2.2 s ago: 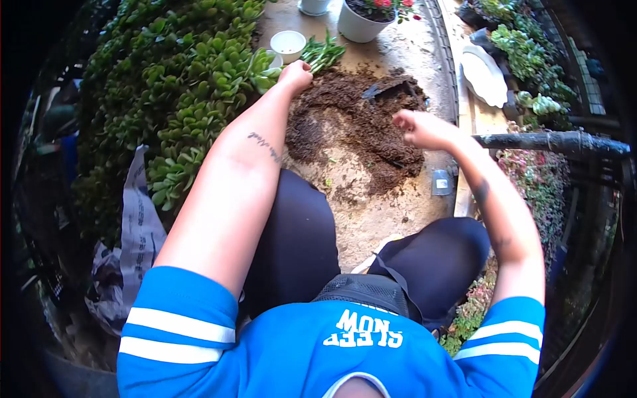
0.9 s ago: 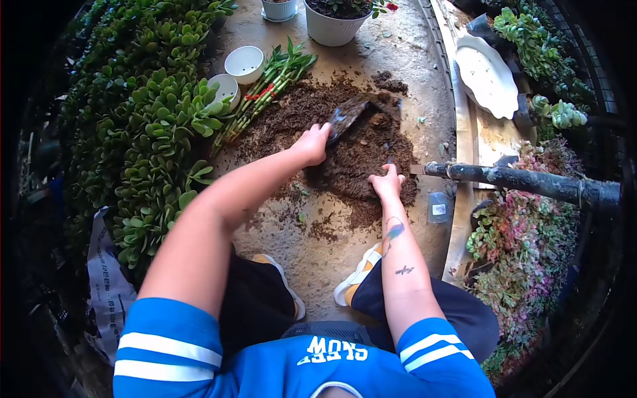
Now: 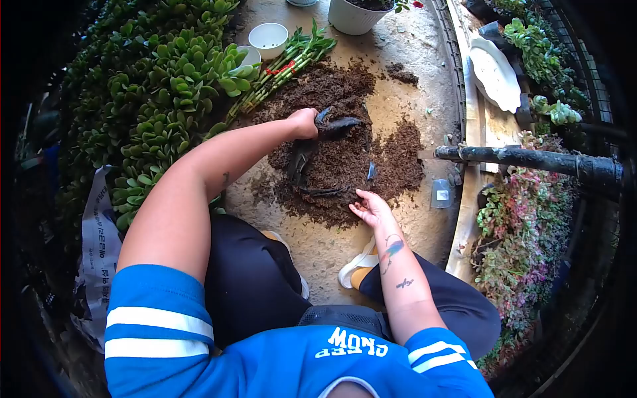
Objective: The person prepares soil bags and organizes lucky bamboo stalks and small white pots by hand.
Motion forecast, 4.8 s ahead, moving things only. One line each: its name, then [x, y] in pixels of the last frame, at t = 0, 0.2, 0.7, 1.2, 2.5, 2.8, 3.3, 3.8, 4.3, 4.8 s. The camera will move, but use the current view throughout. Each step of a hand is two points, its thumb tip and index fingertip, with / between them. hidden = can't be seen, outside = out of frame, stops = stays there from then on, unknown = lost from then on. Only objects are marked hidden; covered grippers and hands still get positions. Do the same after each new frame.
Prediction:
black plastic grow bag: [330, 157] [325, 156] [326, 160] [329, 157] [331, 119] [326, 143] [325, 130] [329, 127] [317, 128] [319, 127]
small green plant sprig: hidden hidden hidden hidden [345, 188] [345, 188] [345, 188] [345, 188] [386, 195] [414, 216]
left hand: [317, 140]/[316, 118] [299, 140]/[304, 116] [311, 127]/[328, 107] [333, 129]/[326, 120] [256, 91]/[268, 87] [265, 110]/[290, 106] [241, 110]/[259, 95] [296, 136]/[309, 123] [286, 93]/[288, 80] [263, 95]/[257, 86]
right hand: [358, 189]/[361, 192] [357, 186]/[364, 186] [368, 192]/[370, 184] [362, 179]/[374, 161] [411, 141]/[412, 137] [390, 134]/[390, 131] [411, 164]/[421, 164] [360, 178]/[362, 167] [379, 177]/[378, 178] [413, 200]/[424, 186]

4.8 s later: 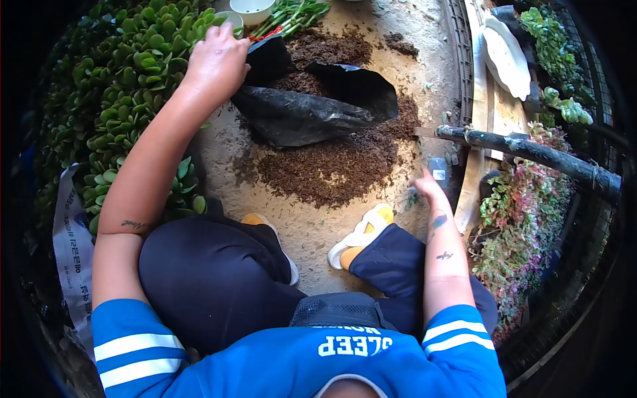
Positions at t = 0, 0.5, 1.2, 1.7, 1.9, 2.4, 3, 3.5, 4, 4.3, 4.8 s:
black plastic grow bag: [311, 99] [319, 100] [314, 109] [331, 102] [334, 90] [304, 113] [295, 110] [295, 137] [285, 124] [294, 174] [244, 169]
left hand: [243, 64]/[236, 53] [243, 90]/[248, 68] [254, 109]/[289, 51] [257, 118]/[278, 70] [271, 128]/[273, 92] [224, 193]/[244, 161] [236, 131]/[236, 97] [260, 131]/[261, 112] [229, 153]/[223, 115] [240, 176]/[272, 128] [263, 184]/[233, 140]
right hand: [408, 179]/[420, 165] [346, 162]/[353, 142] [297, 100]/[299, 83] [365, 95]/[355, 95] [407, 31]/[417, 26] [325, 47]/[332, 28] [333, 45]/[327, 35] [304, 117]/[275, 105] [354, 92]/[332, 55] [295, 142]/[272, 81] [247, 157]/[243, 113]

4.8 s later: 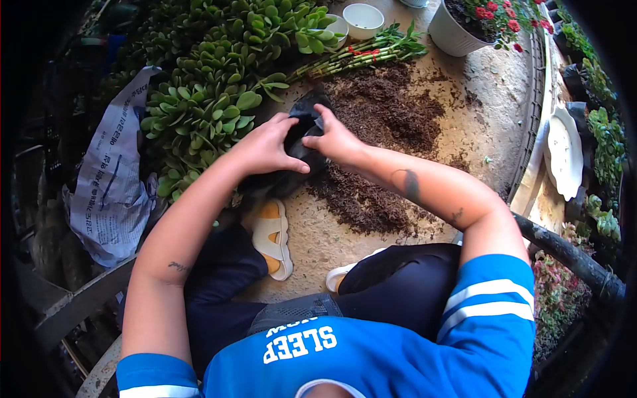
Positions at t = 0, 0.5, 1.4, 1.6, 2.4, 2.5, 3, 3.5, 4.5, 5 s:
black plastic grow bag: [294, 149] [294, 135] [343, 116] [348, 144] [342, 126] [341, 126] [337, 129] [313, 150] [313, 169] [313, 169]
left hand: [302, 168]/[296, 121] [280, 143]/[286, 109] [330, 114]/[342, 94] [370, 122]/[353, 110] [283, 127]/[291, 91] [285, 128]/[292, 91] [282, 149]/[297, 112] [266, 182]/[274, 135] [209, 236]/[206, 205] [214, 228]/[213, 197]
right hand: [301, 141]/[316, 106] [318, 213]/[301, 205] [378, 182]/[372, 170] [408, 120]/[421, 96] [408, 110]/[398, 90] [373, 113]/[357, 91] [359, 100]/[353, 94] [348, 128]/[343, 117] [417, 71]/[416, 61] [383, 68]/[387, 58]

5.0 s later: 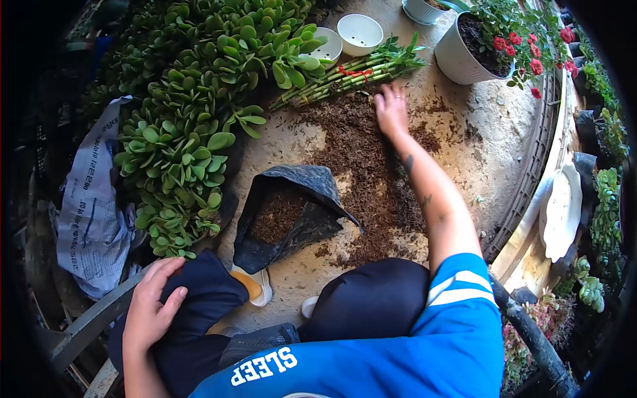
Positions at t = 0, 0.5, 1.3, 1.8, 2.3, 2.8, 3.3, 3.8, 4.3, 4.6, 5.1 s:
black plastic grow bag: [289, 214] [289, 214] [289, 214] [289, 214] [287, 222] [302, 220] [304, 224] stops
right hand: [377, 95]/[384, 84] [361, 126]/[357, 113] [433, 121]/[451, 104] [371, 173]/[364, 153] [331, 182]/[310, 161] [344, 169]/[338, 155] [410, 184]/[421, 176] [411, 172]/[431, 169] [372, 217]/[367, 191] [392, 193]/[387, 171] [331, 200]/[329, 178]

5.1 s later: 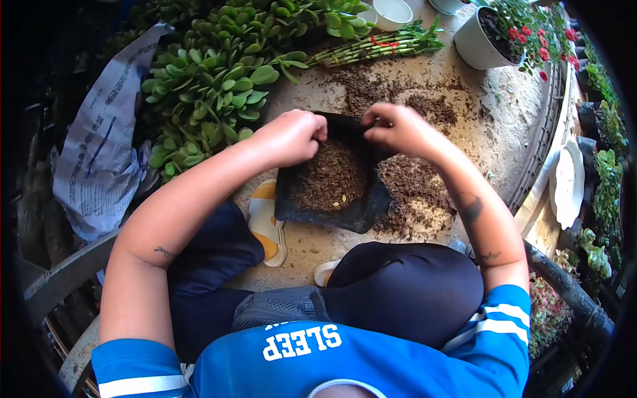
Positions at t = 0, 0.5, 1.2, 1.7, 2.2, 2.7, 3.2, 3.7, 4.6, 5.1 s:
black plastic grow bag: [331, 174] [336, 183] [336, 183] [336, 183] [333, 175] [411, 149] [474, 121] [476, 127] stops
left hand: [315, 135]/[319, 130] [374, 135]/[380, 84] [408, 128]/[409, 115] [315, 186]/[317, 164] [288, 187]/[259, 169] [372, 160]/[349, 166] [449, 107]/[437, 103] [395, 95]/[402, 74] [398, 138]/[415, 122] [409, 178]/[421, 158]
right hand: [372, 137]/[369, 120] [433, 112]/[448, 103] [408, 199]/[400, 186] [349, 189]/[334, 180] [369, 146]/[371, 108] [473, 112]/[472, 109] [523, 114]/[523, 107] [428, 159]/[429, 153] [451, 210]/[456, 215] [421, 207]/[433, 214]

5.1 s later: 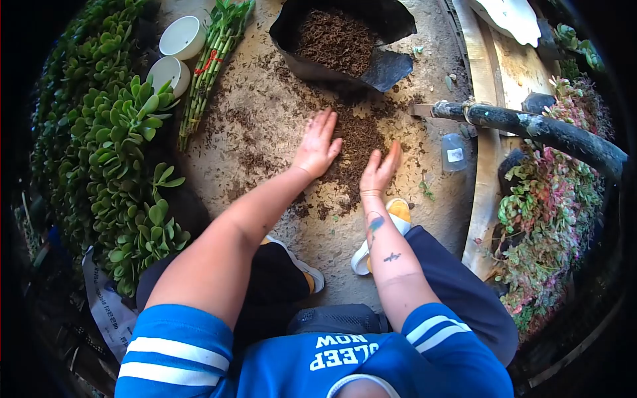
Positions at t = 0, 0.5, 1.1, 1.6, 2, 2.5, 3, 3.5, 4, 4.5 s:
left hand: [340, 139]/[333, 112] [411, 123]/[410, 101] [349, 65]/[366, 50] [340, 211]/[361, 207] [275, 168]/[277, 134] [275, 99]/[264, 72] [272, 114]/[261, 80] [254, 156]/[248, 117] [238, 122]/[216, 103] [265, 104]/[253, 78]
right hand: [378, 150]/[397, 141] [417, 128]/[412, 110] [431, 75]/[425, 67] [403, 104]/[396, 97] [379, 100]/[385, 85] [353, 104]/[365, 87] [306, 161]/[297, 156] [344, 19]/[329, 24] [314, 111]/[305, 96] [355, 151]/[361, 129]

